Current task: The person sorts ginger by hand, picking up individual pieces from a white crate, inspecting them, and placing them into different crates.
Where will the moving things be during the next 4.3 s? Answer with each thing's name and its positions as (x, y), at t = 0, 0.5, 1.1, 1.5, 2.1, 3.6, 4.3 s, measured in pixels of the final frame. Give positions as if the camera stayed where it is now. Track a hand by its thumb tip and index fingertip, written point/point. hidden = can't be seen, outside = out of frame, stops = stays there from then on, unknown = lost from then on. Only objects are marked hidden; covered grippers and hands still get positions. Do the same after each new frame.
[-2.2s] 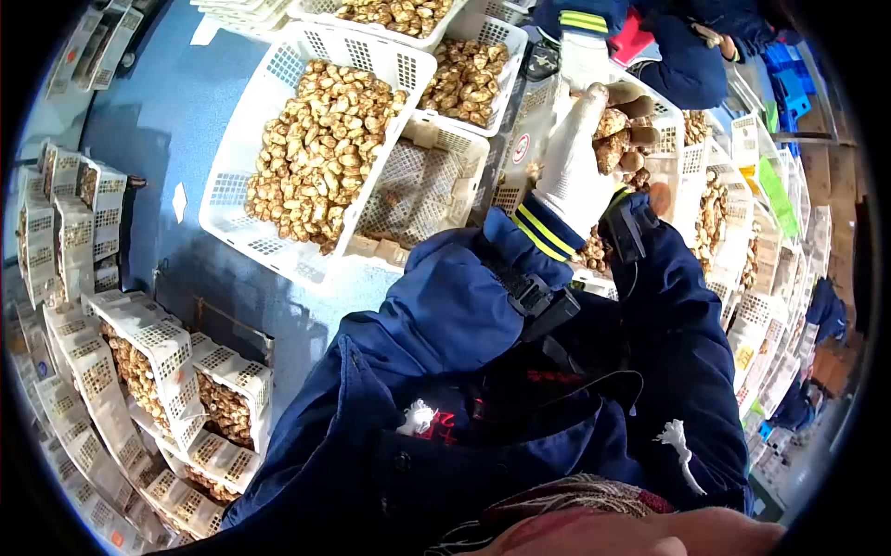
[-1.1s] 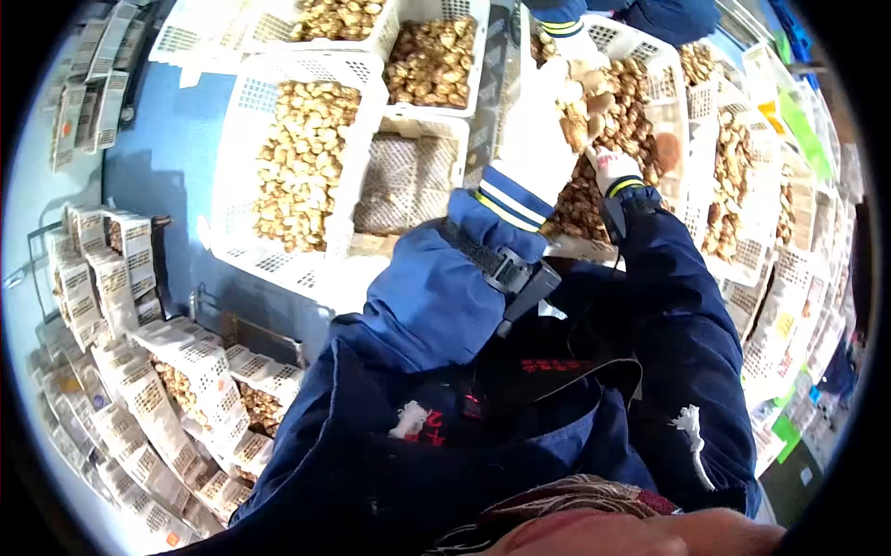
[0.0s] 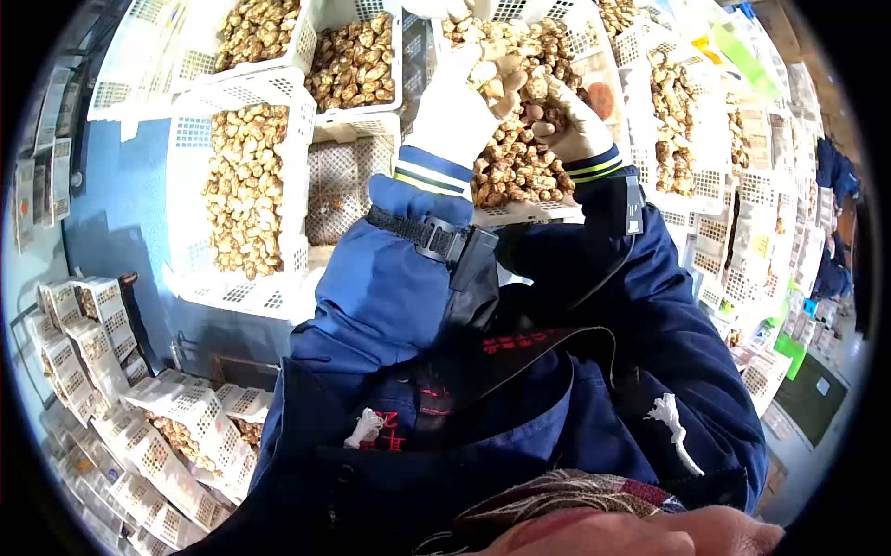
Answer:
handful of tan ginger pieces: (487, 78) (511, 86) (468, 70) (241, 217) hidden hidden hidden
left hand: (462, 51)/(489, 50) (505, 64)/(522, 58) (417, 37)/(462, 24) (160, 195)/(176, 152) (421, 85)/(438, 62) (511, 75)/(525, 55) (499, 84)/(501, 58)
right hand: (559, 83)/(536, 79) (567, 79)/(562, 59) (549, 97)/(550, 32) (491, 156)/(491, 142) (519, 166)/(507, 145) (529, 91)/(525, 60) (520, 149)/(521, 135)

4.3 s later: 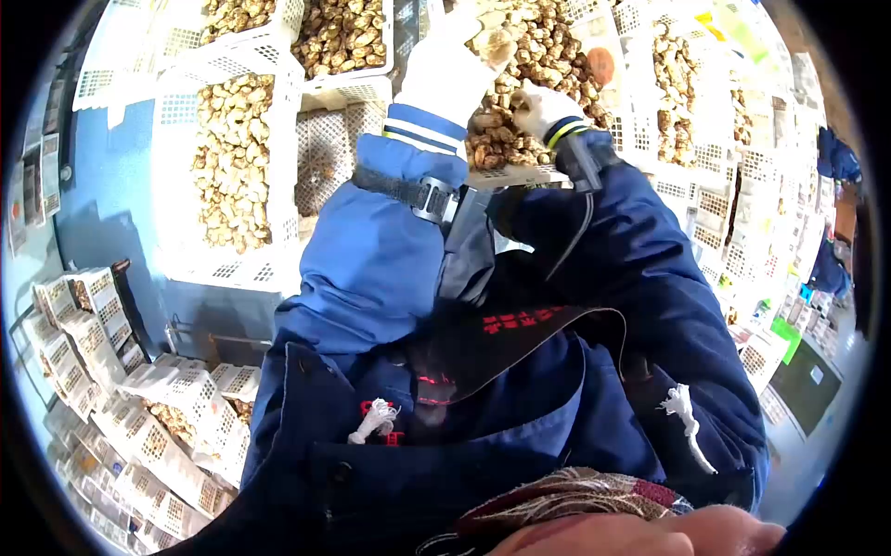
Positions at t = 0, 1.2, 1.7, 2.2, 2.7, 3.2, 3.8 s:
handful of tan ginger pieces: (489, 31) (468, 24) (470, 26) (471, 25) (477, 28) (216, 133) hidden
left hand: (497, 37)/(498, 12) outside/(467, 0) outside/(461, 2) outside (468, 9)/(478, 2) (183, 122)/(205, 97) (551, 172)/(556, 131)
right hand: (517, 111)/(519, 97) (524, 88)/(525, 61) (545, 78)/(552, 72) (553, 82)/(562, 66) (540, 95)/(539, 82) (568, 92)/(560, 102) (585, 201)/(594, 152)

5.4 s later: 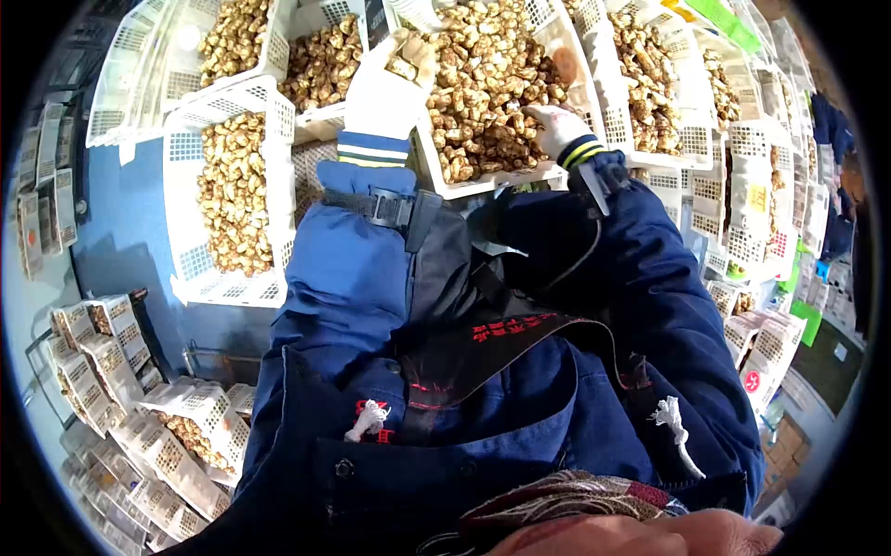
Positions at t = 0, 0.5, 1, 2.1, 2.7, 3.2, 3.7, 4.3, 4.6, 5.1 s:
handful of tan ginger pieces: (405, 64) (412, 57) (421, 56) (421, 59) (467, 81) (448, 57) (438, 51) (428, 44) (408, 41) (361, 45)
left hand: (402, 49)/(412, 38) (394, 33)/(410, 27) (402, 34)/(423, 22) (409, 35)/(427, 20) (441, 47)/(475, 43) (422, 33)/(445, 26) (412, 29)/(429, 22) (416, 36)/(423, 23) (367, 31)/(395, 14) (308, 46)/(345, 16)
right hand: (541, 124)/(524, 107) (522, 112)/(518, 95) (507, 108)/(507, 107) (487, 151)/(506, 134) (492, 73)/(485, 42) (529, 146)/(532, 120) (523, 144)/(521, 128) (504, 124)/(488, 105) (486, 117)/(496, 90) (387, 91)/(390, 73)

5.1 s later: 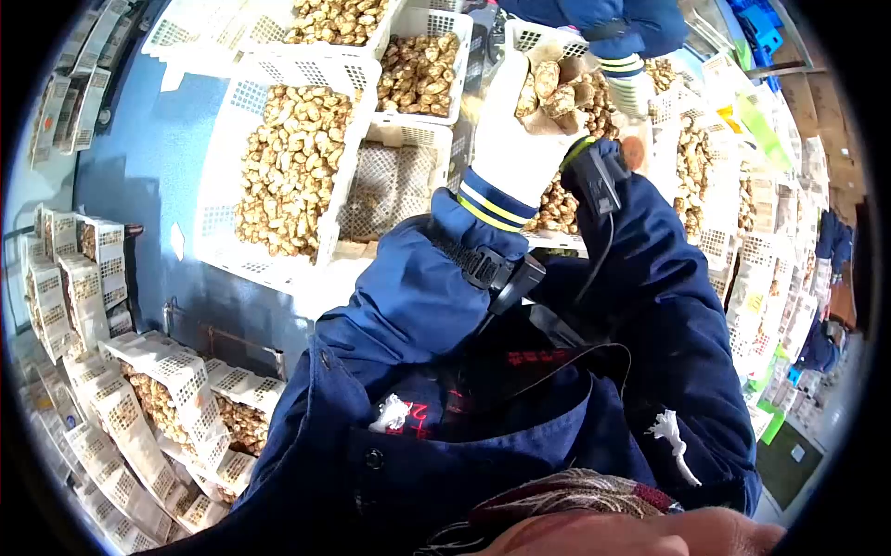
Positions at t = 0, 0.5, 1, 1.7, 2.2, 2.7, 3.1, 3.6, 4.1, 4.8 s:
handful of tan ginger pieces: (547, 92) (547, 88) (561, 98) (550, 98) (547, 95) (544, 93) (537, 91) (565, 118) (571, 163) hidden
left hand: (502, 65)/(540, 57) (516, 64)/(542, 58) (533, 75)/(555, 70) (524, 74)/(546, 69) (524, 72)/(550, 67) (518, 65)/(539, 63) (510, 66)/(531, 63) (570, 131)/(565, 85) (542, 125)/(581, 134) (289, 190)/(275, 174)
right hand: (496, 127)/(500, 111) (568, 222)/(563, 195) (567, 213)/(562, 190) (558, 203)/(547, 186) (563, 163)/(565, 153) (527, 170)/(532, 157) (590, 151)/(575, 147) (608, 143)/(613, 110) (603, 164)/(610, 119) (589, 190)/(590, 150)

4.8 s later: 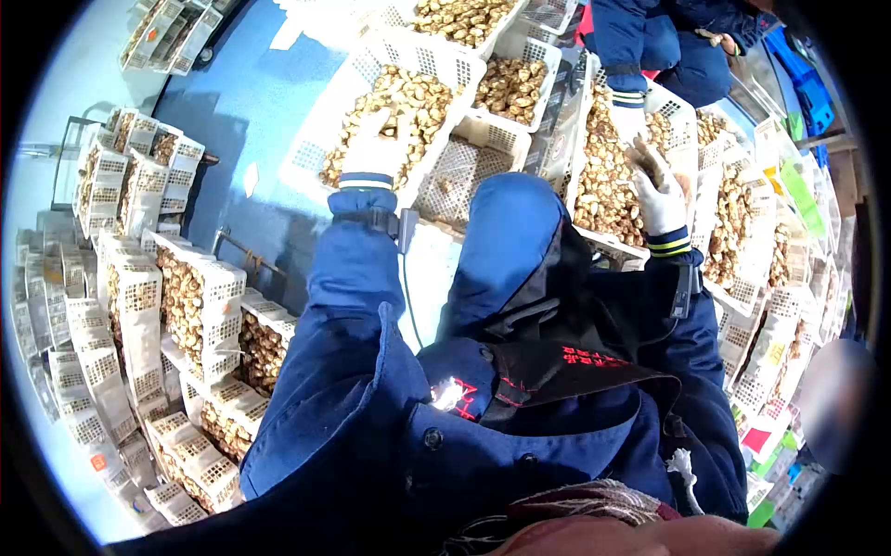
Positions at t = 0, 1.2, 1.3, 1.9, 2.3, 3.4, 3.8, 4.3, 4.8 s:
left hand: (405, 121)/(396, 108) (424, 109)/(425, 106) (434, 100)/(438, 97) (449, 103)/(450, 91) (428, 99)/(430, 90) (691, 161)/(689, 163) (610, 108)/(619, 109) (618, 91)/(631, 92) (616, 93)/(629, 95)
right hand: (636, 171)/(639, 142) (652, 216)/(653, 199) (654, 220)/(656, 207) unknown

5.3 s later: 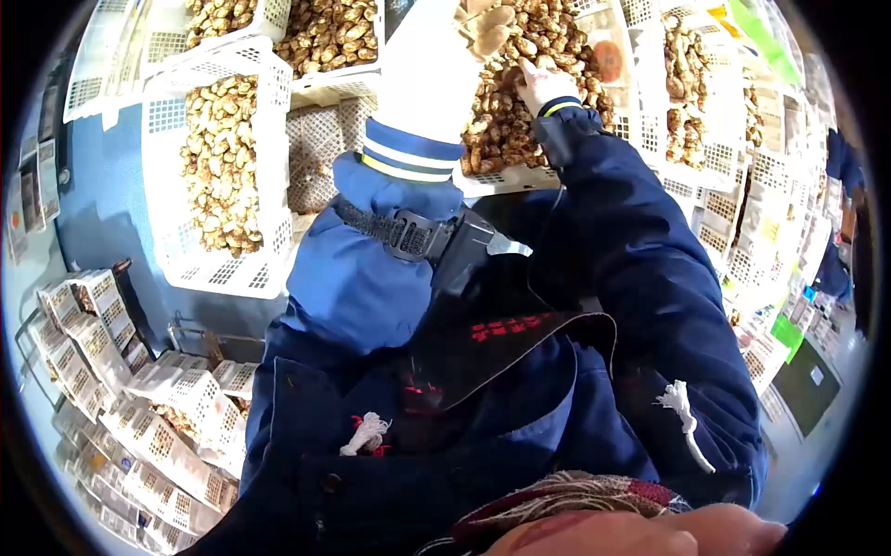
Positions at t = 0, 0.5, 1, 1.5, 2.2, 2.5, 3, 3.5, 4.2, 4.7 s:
small brown ginger piece: (523, 76) (634, 103) (686, 152) hidden hidden hidden hidden hidden hidden hidden
small brown ginger piece: hidden hidden hidden (574, 87) (618, 82) hidden hidden hidden hidden hidden
left hand: outside (477, 6)/outside outside outside outside outside outside outside outside outside
right hand: (519, 84)/(525, 63) (632, 112)/(625, 77) (678, 162)/(686, 140) (570, 94)/(576, 81) (618, 75)/(604, 68) (542, 92)/(549, 65) (520, 98)/(526, 80) (501, 86)/(510, 64) (653, 132)/(658, 109) (504, 71)/(497, 59)

